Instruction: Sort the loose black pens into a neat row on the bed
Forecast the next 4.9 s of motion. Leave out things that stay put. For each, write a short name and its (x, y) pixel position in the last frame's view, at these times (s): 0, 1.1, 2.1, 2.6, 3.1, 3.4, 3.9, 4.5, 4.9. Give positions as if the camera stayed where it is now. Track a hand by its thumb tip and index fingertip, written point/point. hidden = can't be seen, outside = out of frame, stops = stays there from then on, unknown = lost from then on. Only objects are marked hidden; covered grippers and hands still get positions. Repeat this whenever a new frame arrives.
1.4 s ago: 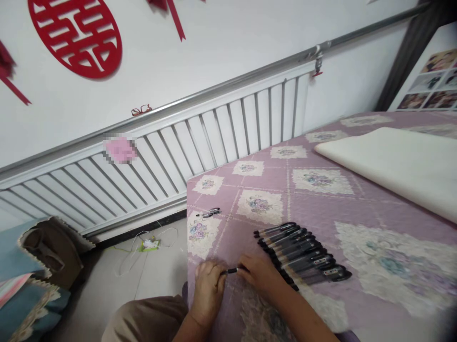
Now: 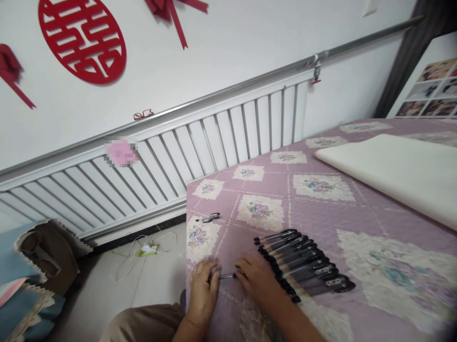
black gel pen: (226, 276) (225, 278) (226, 273) (228, 269) (228, 273) (226, 273) (228, 272) (279, 241) (286, 241)
clear pen cap with black clip: (207, 221) (214, 228) (251, 256) (245, 260) (236, 268) (234, 269) (238, 270) (297, 237) (303, 238)
left hand: (215, 271)/(218, 263) (211, 233)/(214, 230) (223, 278)/(228, 275) (221, 276)/(227, 274) (222, 278)/(226, 277) (220, 278)/(224, 277) (225, 277)/(229, 278) (264, 248)/(267, 248) (278, 245)/(279, 245)
right hand: (240, 272)/(235, 271) (244, 262)/(239, 261) (255, 252)/(253, 250) (250, 256)/(247, 253) (243, 267)/(239, 263) (241, 269)/(235, 265) (245, 269)/(238, 264) (307, 237)/(302, 235) (315, 235)/(309, 233)

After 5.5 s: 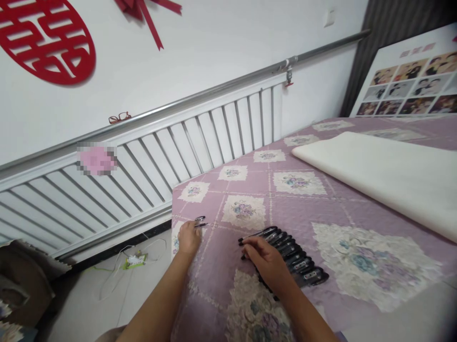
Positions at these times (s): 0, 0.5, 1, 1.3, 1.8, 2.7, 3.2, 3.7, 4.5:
black gel pen: (199, 226) (194, 225) (200, 216) (203, 220) (207, 267) (180, 260) (185, 273) (194, 273) (195, 276)
clear pen cap with black clip: (200, 219) (200, 219) (201, 217) (206, 220) (211, 266) (199, 263) stops
left hand: (198, 229)/(199, 223) (193, 227)/(195, 225) (203, 220)/(201, 216) (205, 225)/(207, 223) (207, 270)/(212, 264) (182, 260)/(192, 256) (190, 272)/(196, 272) (196, 276)/(199, 273) (198, 279)/(198, 278)
right hand: (246, 245)/(242, 245) (229, 259)/(226, 261) (224, 269)/(219, 271) (222, 272)/(218, 274) (218, 274)/(212, 274) (204, 272)/(202, 270) (205, 265)/(210, 264) (218, 265)/(221, 259) (210, 270)/(214, 267)

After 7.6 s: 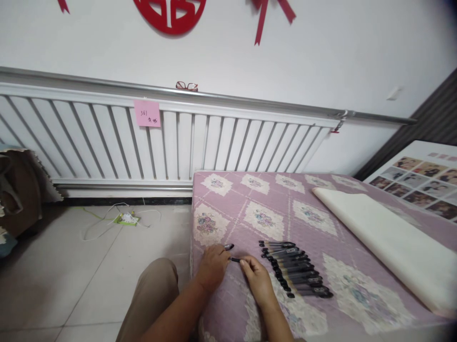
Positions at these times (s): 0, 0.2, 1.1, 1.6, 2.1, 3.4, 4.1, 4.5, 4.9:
black gel pen: (233, 259) (233, 259) (233, 258) (233, 258) (233, 258) (220, 242) (228, 252) stops
clear pen cap with black clip: (229, 247) (229, 247) (229, 247) (229, 247) (229, 247) (227, 252) (250, 256) stops
left hand: (229, 259)/(229, 258) (229, 259)/(230, 259) (229, 258)/(230, 258) (229, 258)/(230, 258) (228, 258)/(229, 258) (218, 244)/(222, 243) (224, 254)/(227, 252) stops
right hand: (240, 260)/(239, 263) (241, 257)/(240, 267) (240, 259)/(239, 264) (239, 260)/(239, 258) (239, 260)/(239, 263) (229, 256)/(227, 248) (253, 258)/(251, 253) (249, 259)/(248, 255) (254, 259)/(254, 258)

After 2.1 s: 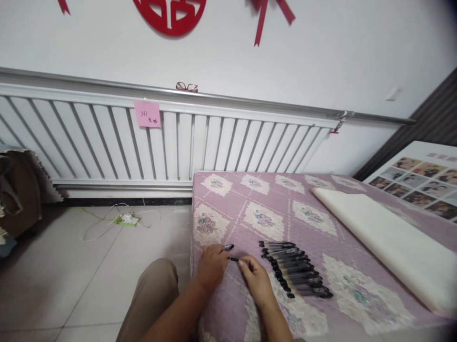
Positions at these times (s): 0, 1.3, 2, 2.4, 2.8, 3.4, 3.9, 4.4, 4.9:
black gel pen: (233, 258) (220, 242) (228, 252) (230, 257) (229, 254) (233, 259) (235, 257) (238, 259) (239, 261)
clear pen cap with black clip: (229, 247) (227, 252) (250, 257) (248, 261) (249, 259) (246, 260) (249, 260) stops
left hand: (228, 258)/(229, 258) (218, 244)/(222, 243) (224, 254)/(227, 252) (227, 259)/(230, 257) (226, 256)/(229, 254) (229, 260)/(231, 259) (228, 257)/(231, 252) (228, 259)/(230, 261) (228, 261)/(230, 262)
right hand: (239, 261)/(239, 264) (229, 256)/(227, 249) (253, 259)/(251, 254) (249, 259)/(248, 255) (254, 260)/(254, 258) (245, 260)/(244, 255) (250, 259)/(249, 254) stops

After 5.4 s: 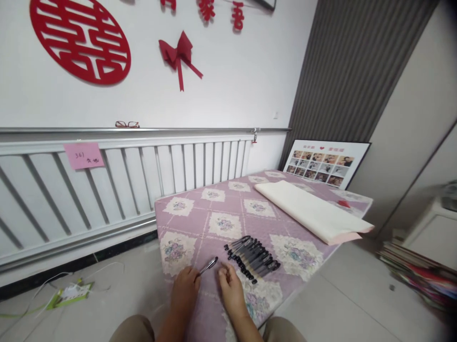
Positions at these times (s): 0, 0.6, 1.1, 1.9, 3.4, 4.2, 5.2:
black gel pen: (205, 268) (206, 271) (235, 261) (243, 246) (243, 243) (249, 242) (243, 239)
clear pen cap with black clip: (213, 261) (213, 265) (241, 254) (250, 242) hidden hidden hidden
left hand: (197, 276)/(199, 278) (198, 278)/(201, 278) (229, 267)/(231, 268) (240, 254)/(239, 251) (237, 245)/(234, 240) (252, 249)/(249, 239) (242, 239)/(240, 242)
right hand: (220, 269)/(220, 262) (261, 285)/(256, 281) (291, 279)/(285, 276) (289, 279)/(282, 276) (282, 278)/(278, 275) (269, 276)/(269, 278) (271, 275)/(269, 277)

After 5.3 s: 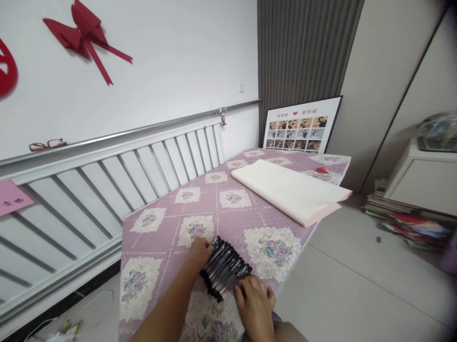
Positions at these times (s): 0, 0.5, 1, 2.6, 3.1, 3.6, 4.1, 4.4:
left hand: (210, 245)/(209, 248) (206, 246)/(206, 241) (202, 253)/(203, 249) (179, 296)/(183, 289) (171, 330)/(179, 321) (156, 318)/(152, 287) (134, 282)/(127, 251) (163, 320)/(170, 292)
right hand: (238, 285)/(238, 287) (239, 285)/(238, 286) (240, 286)/(238, 287) (239, 284)/(238, 284) (236, 299)/(235, 292) (199, 317)/(194, 285) (179, 270)/(178, 240) (192, 312)/(183, 291)

